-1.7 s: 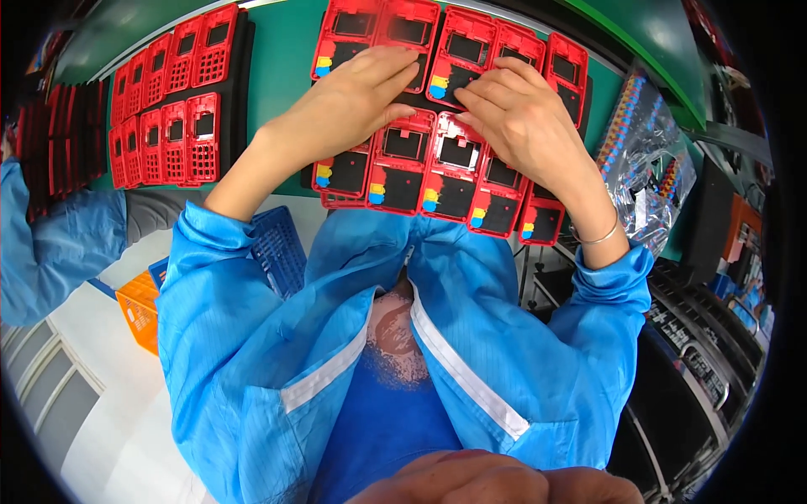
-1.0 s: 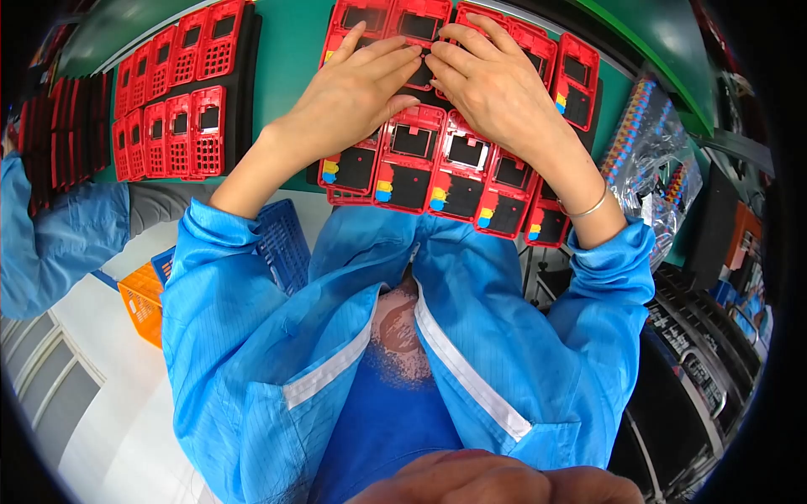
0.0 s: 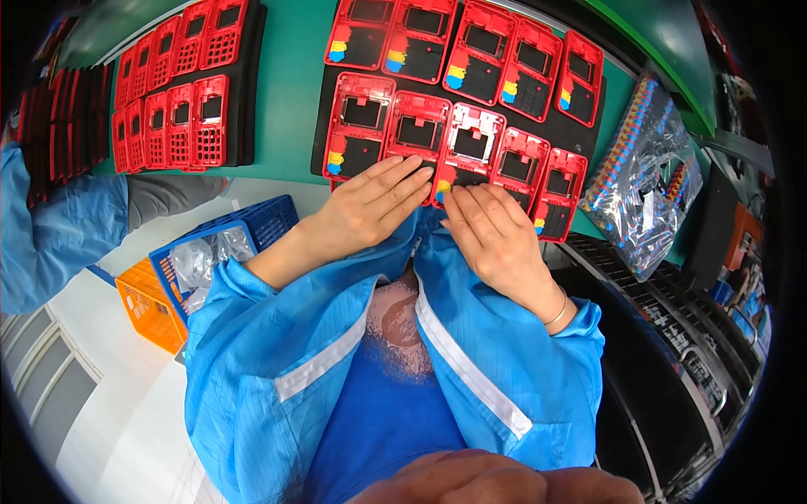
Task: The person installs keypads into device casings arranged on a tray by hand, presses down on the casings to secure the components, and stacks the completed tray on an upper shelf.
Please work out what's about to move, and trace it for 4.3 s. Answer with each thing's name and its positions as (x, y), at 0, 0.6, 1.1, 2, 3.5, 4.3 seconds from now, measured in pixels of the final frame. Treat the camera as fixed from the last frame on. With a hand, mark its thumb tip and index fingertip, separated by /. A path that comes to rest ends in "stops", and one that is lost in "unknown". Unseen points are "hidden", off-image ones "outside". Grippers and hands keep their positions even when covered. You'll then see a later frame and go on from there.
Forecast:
left hand: (403, 214)/(424, 187) (421, 111)/(441, 72) (416, 100)/(425, 51) (390, 78)/(382, 42) (456, 222)/(487, 194) (441, 212)/(468, 181)
right hand: (455, 223)/(452, 196) (463, 178)/(458, 149) (460, 203)/(445, 175) (429, 229)/(407, 201) (506, 228)/(540, 203) (460, 228)/(479, 195)

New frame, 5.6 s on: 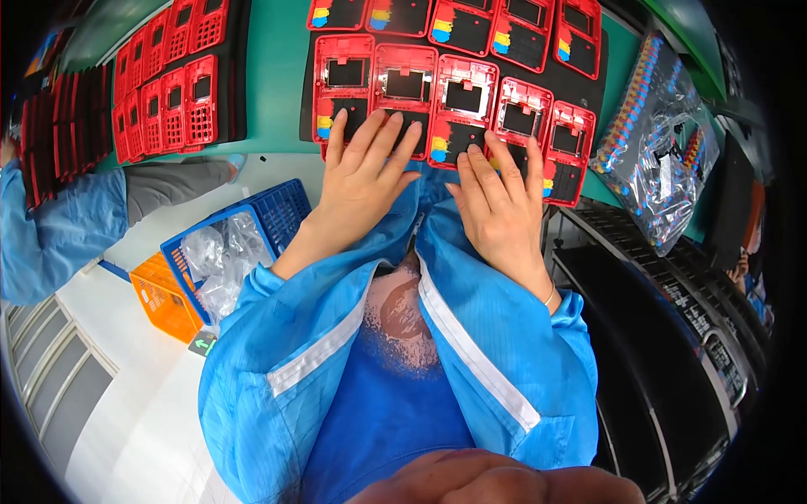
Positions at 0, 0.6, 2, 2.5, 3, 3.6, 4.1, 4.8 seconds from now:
black tray of red casings: (454, 53) (454, 53) outside outside outside stops
stack of black keypads: hidden hidden hidden hidden hidden hidden (683, 131) (448, 138)
left hand: (411, 173)/(416, 130) (340, 113)/(303, 70) outside outside (337, 9)/outside (354, 54)/(353, 16) (347, 72)/(350, 33) (428, 132)/(446, 77)
right hand: (457, 192)/(465, 161) (579, 160)/(615, 137) (664, 10)/outside unknown

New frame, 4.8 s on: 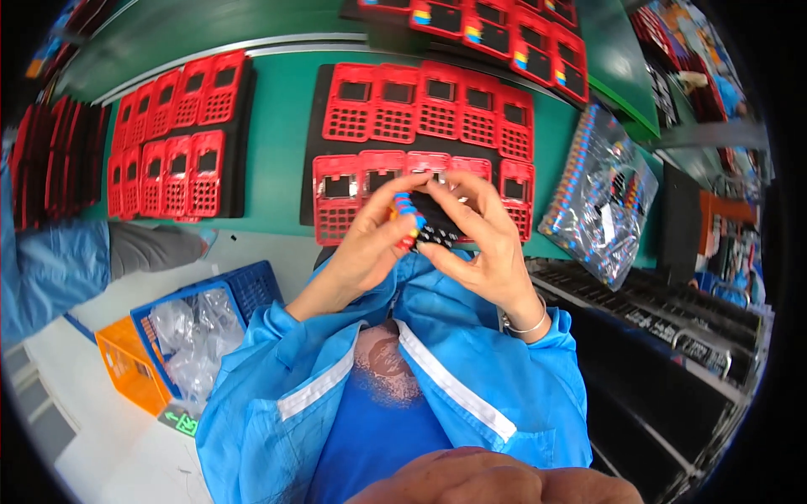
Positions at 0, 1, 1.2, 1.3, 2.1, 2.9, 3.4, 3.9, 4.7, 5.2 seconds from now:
stack of black keypads: (425, 223) (324, 213) (325, 214) (324, 214) (323, 214) (306, 216) (304, 215) (301, 216) (360, 197) (377, 212)
black keypad with colored keys: hidden (345, 193) (346, 194) (344, 193) (352, 188) (385, 127) stops
black keypad with colored keys: hidden hidden hidden hidden hidden hidden hidden hidden (373, 208) (441, 121)
left hand: (410, 220)/(421, 172) (305, 203)/(315, 177) (305, 205)/(316, 179) (306, 207)/(317, 181) (308, 207)/(318, 179) (279, 204)/(298, 180) (276, 203)/(298, 181) (275, 203)/(297, 181) (344, 190)/(351, 169) (357, 200)/(367, 180)
right hand: (429, 251)/(435, 190) (367, 142)/(354, 126) (365, 148)/(346, 132) (362, 150)/(345, 129) (362, 150)/(359, 122) (385, 131)/(379, 110) (405, 125)/(397, 108) (400, 142)/(398, 127) (394, 212)/(385, 185) (445, 141)/(437, 125)

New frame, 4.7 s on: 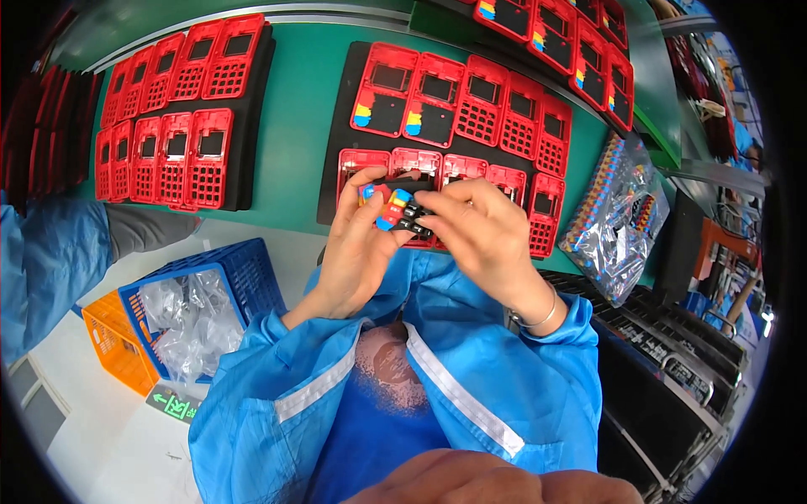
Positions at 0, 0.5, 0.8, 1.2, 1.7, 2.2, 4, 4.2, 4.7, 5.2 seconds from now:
stack of black keypads: (392, 202) (409, 219) (413, 223) (421, 222) (415, 217) (421, 220) hidden (419, 224) (415, 228) (329, 266)
black keypad with colored keys: (405, 214) (479, 121) stops
black keypad with colored keys: hidden hidden hidden hidden hidden hidden hidden hidden (423, 232) (360, 233)
left hand: (376, 193)/(383, 167) (389, 205)/(399, 181) (393, 208)/(404, 184) (409, 209)/(415, 180) stops
right hand: (431, 224)/(428, 195) (484, 146)/(478, 129) (486, 140)/(483, 120) (472, 165)/(464, 134) (522, 151)/(524, 136) (529, 134)/(531, 115) (559, 174)/(558, 154) (556, 167)/(556, 150) (432, 242)/(434, 210) (369, 236)/(367, 220)

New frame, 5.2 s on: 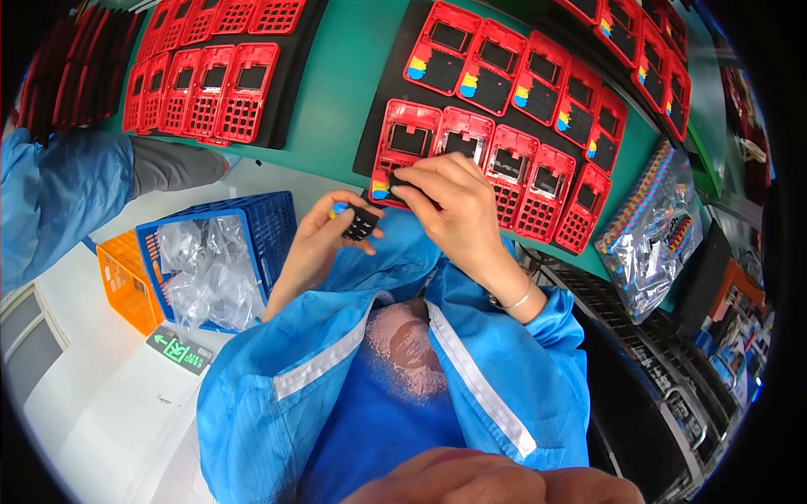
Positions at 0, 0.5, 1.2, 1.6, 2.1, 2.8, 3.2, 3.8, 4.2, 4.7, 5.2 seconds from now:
stack of black keypads: (357, 220) (363, 205) hidden hidden hidden hidden hidden hidden hidden hidden hidden
black keypad with colored keys: (396, 188) (391, 166) (399, 165) stops
black keypad with colored keys: hidden hidden (442, 200) (444, 187) (448, 188) (442, 185) stops
black keypad with colored keys: hidden hidden (392, 221) (395, 218) (399, 222) (501, 208) (518, 209) stops
black keypad with colored keys: hidden hidden hidden hidden hidden hidden hidden (668, 221) (681, 236) (533, 214) (538, 216)
left hand: (345, 208)/(360, 198) (348, 193)/(368, 181) (373, 212)/(395, 197) (381, 210)/(397, 195) (393, 224)/(406, 192) (441, 216)/(467, 184) (453, 219)/(480, 186) (474, 212)/(503, 186) (472, 214)/(503, 189) (482, 218)/(505, 199) (509, 236)/(540, 208)
right hand: (404, 193)/(406, 176) (403, 203)/(396, 169) (458, 219)/(461, 202) (453, 229)/(445, 194) (454, 221)/(454, 189) (511, 206)/(510, 189) (514, 205)/(511, 181) (667, 218)/(674, 204) (688, 240)/(692, 231) (542, 217)/(547, 195) (663, 230)/(668, 224)

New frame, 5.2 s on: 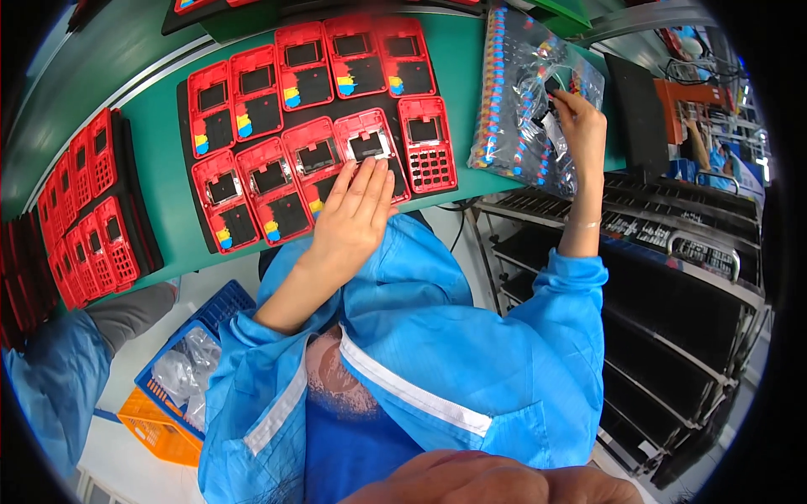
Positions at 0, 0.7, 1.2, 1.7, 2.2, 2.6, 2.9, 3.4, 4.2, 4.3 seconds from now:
black keypad with colored keys: (554, 91) (578, 101) (432, 170) stops
left hand: (388, 213)/(391, 172) (388, 211)/(392, 178) (387, 210)/(395, 172) (386, 210)/(398, 171) (415, 209)/(423, 167) (417, 210)/(421, 166) (417, 213)/(420, 174) (414, 211)/(418, 171) (389, 99)/(376, 60) (389, 101)/(376, 61)
right hand: (554, 100)/(557, 91) (576, 102)/(579, 89) (434, 170)/(432, 148) (437, 186)/(443, 158) (435, 192)/(435, 166) (441, 187)/(442, 167) (438, 189)/(442, 164) (432, 149)/(431, 118) (404, 101)/(410, 71) (405, 103)/(409, 72)

